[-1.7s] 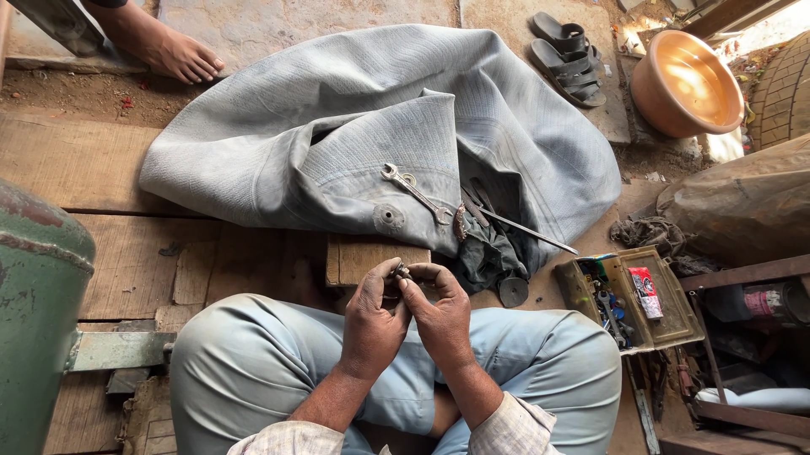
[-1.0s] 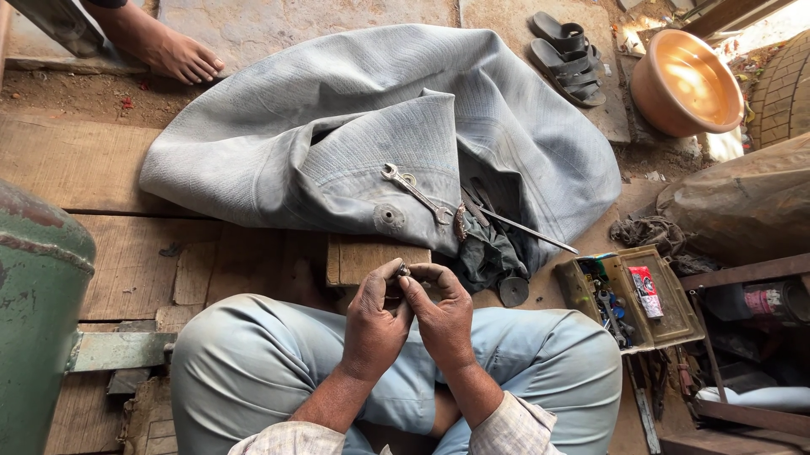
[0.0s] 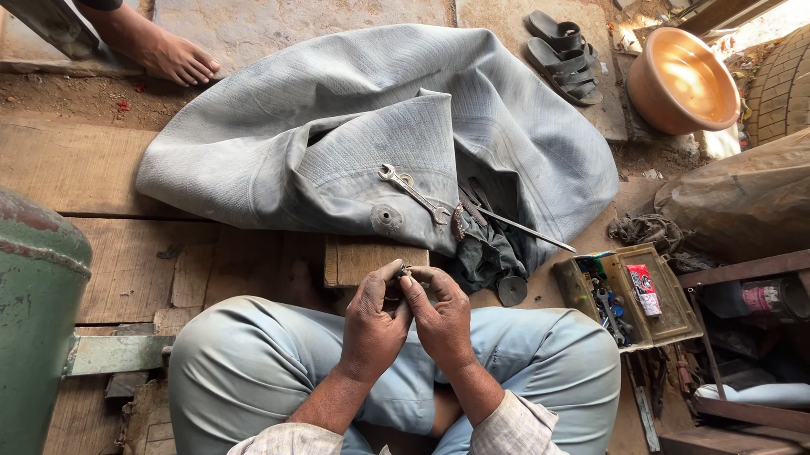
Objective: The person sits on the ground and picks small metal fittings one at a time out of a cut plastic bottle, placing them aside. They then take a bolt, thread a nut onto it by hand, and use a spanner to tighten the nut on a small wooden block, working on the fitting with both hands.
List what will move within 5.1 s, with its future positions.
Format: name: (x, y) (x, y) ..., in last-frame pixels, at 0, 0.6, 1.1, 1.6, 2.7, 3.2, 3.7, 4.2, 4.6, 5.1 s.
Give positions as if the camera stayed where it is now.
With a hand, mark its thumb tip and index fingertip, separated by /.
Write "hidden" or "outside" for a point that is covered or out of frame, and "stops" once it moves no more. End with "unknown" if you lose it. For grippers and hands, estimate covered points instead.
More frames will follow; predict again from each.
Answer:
metal valve stem with nut: (402, 273) (407, 275) (407, 276) (407, 276) (408, 275) (409, 274) (407, 275) (384, 272) (367, 257) (426, 289)
left hand: (411, 292)/(398, 262) (413, 294)/(403, 260) (410, 295)/(403, 261) (410, 295)/(404, 261) (413, 294)/(406, 260) (413, 295)/(404, 260) (413, 296)/(406, 260) (396, 286)/(386, 258) (364, 272)/(366, 254) (423, 307)/(419, 276)
right hand: (406, 280)/(405, 273) (417, 277)/(401, 274) (416, 280)/(406, 275) (413, 285)/(408, 273) (414, 279)/(403, 275) (424, 271)/(402, 279) (412, 277)/(399, 273) (557, 281)/(552, 271) (628, 454)/outside (561, 433)/(555, 436)

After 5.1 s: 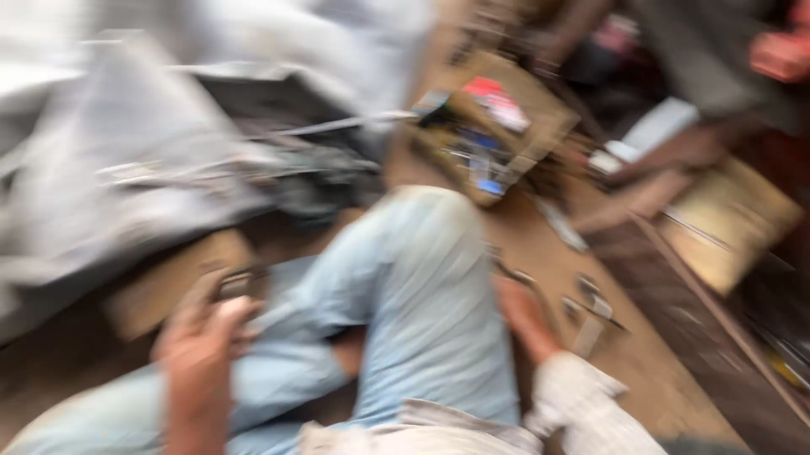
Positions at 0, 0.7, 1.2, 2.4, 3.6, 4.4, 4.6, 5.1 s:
metal valve stem with nut: (235, 284) (222, 343) (200, 362) (188, 356) (208, 363) (214, 364) (188, 357) (164, 354)
dark open-ended spanner: hidden (296, 306) (233, 346) (242, 346) (207, 350) (221, 349) (237, 328) (254, 331)
left hand: (234, 306)/(224, 275) (219, 363)/(225, 330) (194, 380)/(209, 351) (183, 371)/(186, 337) (215, 375)/(192, 344) (224, 390)/(211, 349) (194, 386)/(193, 340) (167, 371)/(162, 335)
right hand: (505, 287)/(505, 291) (315, 306)/(311, 298) (238, 352)/(249, 340) (245, 351)/(247, 351) (215, 350)/(214, 336) (221, 354)/(227, 340) (234, 343)/(239, 333) (258, 339)/(260, 340)

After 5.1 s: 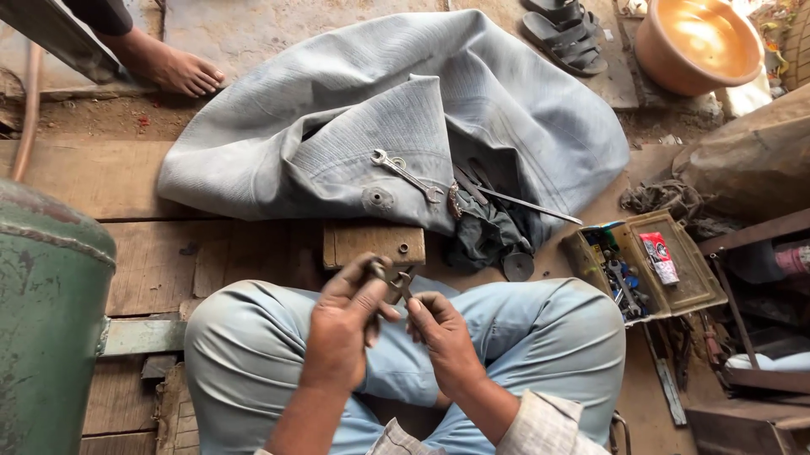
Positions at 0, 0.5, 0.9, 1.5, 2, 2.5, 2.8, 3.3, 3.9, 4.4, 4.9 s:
metal valve stem with nut: (378, 272) (381, 287) (385, 290) (385, 294) (388, 298) (387, 295) (392, 264) (372, 274) (384, 292) (380, 310) (377, 276)
dark open-ended spanner: (409, 297) (412, 279) (410, 280) (409, 283) (415, 289) (416, 287) (410, 282) (417, 271) (416, 285) (414, 303) (394, 294)
left hand: (378, 284)/(380, 258) (387, 305)/(379, 272) (388, 312)/(379, 276) (389, 313)/(380, 276) (388, 315)/(383, 278) (387, 314)/(390, 282) (389, 287)/(394, 259) (366, 284)/(381, 272) (383, 300)/(395, 285) (371, 293)/(388, 316) (369, 274)/(388, 281)
right hand: (411, 305)/(405, 307) (412, 283)/(420, 273) (415, 288)/(419, 279) (420, 291)/(422, 283) (412, 294)/(428, 284) (412, 291)/(428, 282) (409, 288)/(406, 290) (418, 277)/(427, 272) (410, 292)/(430, 289) (409, 303)/(433, 304) (395, 290)/(395, 300)

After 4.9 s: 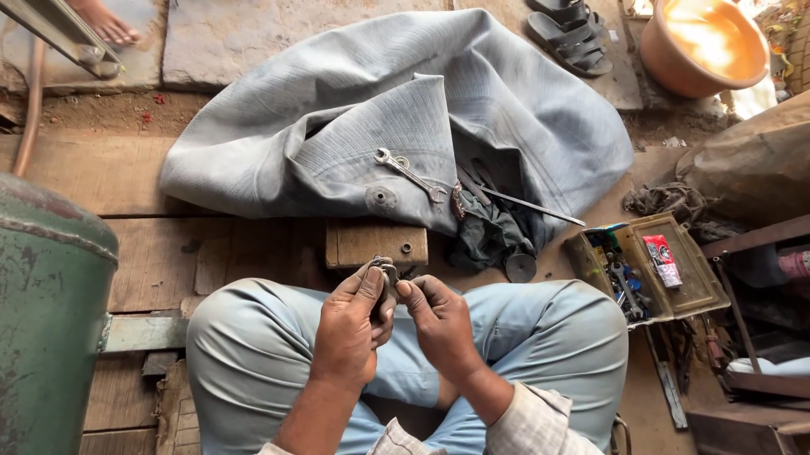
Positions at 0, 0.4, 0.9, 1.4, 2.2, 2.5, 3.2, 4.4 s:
metal valve stem with nut: (382, 272) (363, 270) (382, 289) (388, 288) (386, 298) (388, 301) (398, 275) (384, 289)
dark open-ended spanner: (399, 291) (423, 299) (407, 279) (407, 279) (415, 287) (418, 289) (412, 281) (414, 276)
left hand: (374, 270)/(394, 277) (372, 284)/(379, 260) (386, 303)/(376, 270) (391, 304)/(382, 274) (389, 283)/(397, 287) (386, 281)/(404, 301) (376, 255)/(414, 265) (389, 307)/(394, 281)
right hand: (401, 286)/(400, 296) (421, 300)/(426, 299) (427, 286)/(430, 280) (417, 287)/(431, 282) (410, 292)/(443, 287) (415, 295)/(445, 285) (414, 283)/(406, 299) (433, 278)/(427, 267)

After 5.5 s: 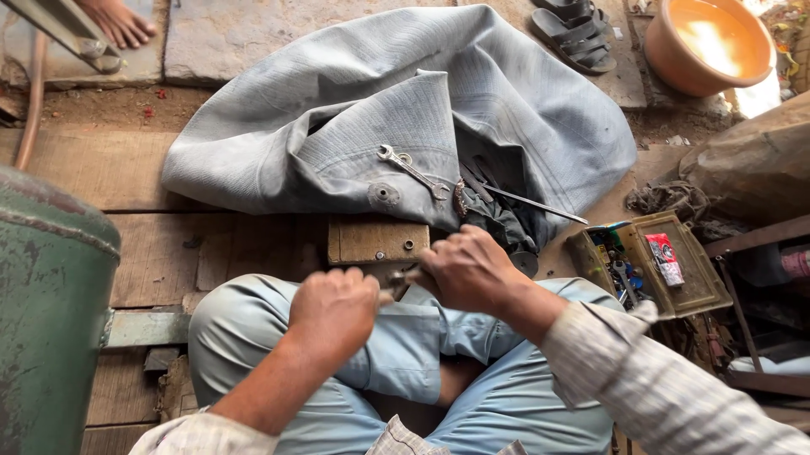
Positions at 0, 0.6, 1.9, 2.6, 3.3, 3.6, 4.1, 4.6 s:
metal valve stem with nut: (386, 293) (394, 255) (389, 240) (387, 240) (393, 249) (392, 249) (388, 253) (396, 253)
dark open-ended spanner: (415, 274) (421, 254) (396, 262) (396, 284) (422, 240) (425, 179) (439, 240) (422, 251)
small metal ring nut: (408, 245) (408, 245) (408, 245) (408, 245) (416, 248) (411, 220) (401, 170) (401, 170)
left hand: (390, 301)/(363, 296) (385, 257)/(355, 250) (383, 238)/(360, 257) (387, 234)/(359, 250) (390, 246)/(359, 250) (390, 245)/(359, 249) (388, 249)/(361, 248) (389, 254)/(361, 251)
right hand: (408, 277)/(442, 270) (412, 250)/(433, 249) (394, 262)/(397, 277) (397, 288)/(387, 294) (414, 250)/(420, 236) (415, 189)/(427, 179) (439, 240)/(441, 243) (421, 252)/(427, 245)

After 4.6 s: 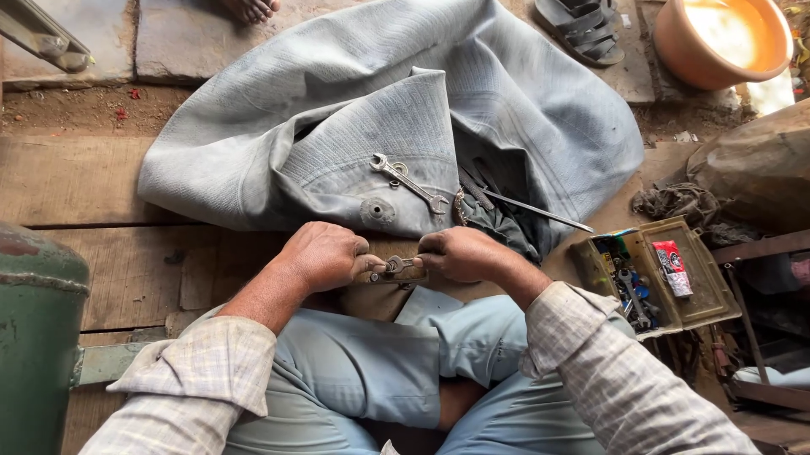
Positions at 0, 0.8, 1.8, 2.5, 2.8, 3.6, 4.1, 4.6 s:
dark open-ended spanner: (416, 262) (406, 260) (410, 256) (406, 267) (391, 275) (430, 265) (409, 260) (402, 260)
left hand: (381, 267)/(352, 264) (381, 269)/(354, 267) (383, 266)/(350, 264) (378, 252)/(351, 260) (372, 247)/(352, 259) (379, 258)/(350, 261) (382, 268)/(351, 265) (378, 271)/(353, 264)
right hand: (415, 263)/(422, 255) (404, 258)/(412, 251) (405, 257)/(421, 251) (405, 258)/(420, 277) (386, 278)/(379, 288) (427, 261)/(437, 266) (410, 258)/(417, 250) (401, 259)/(415, 253)

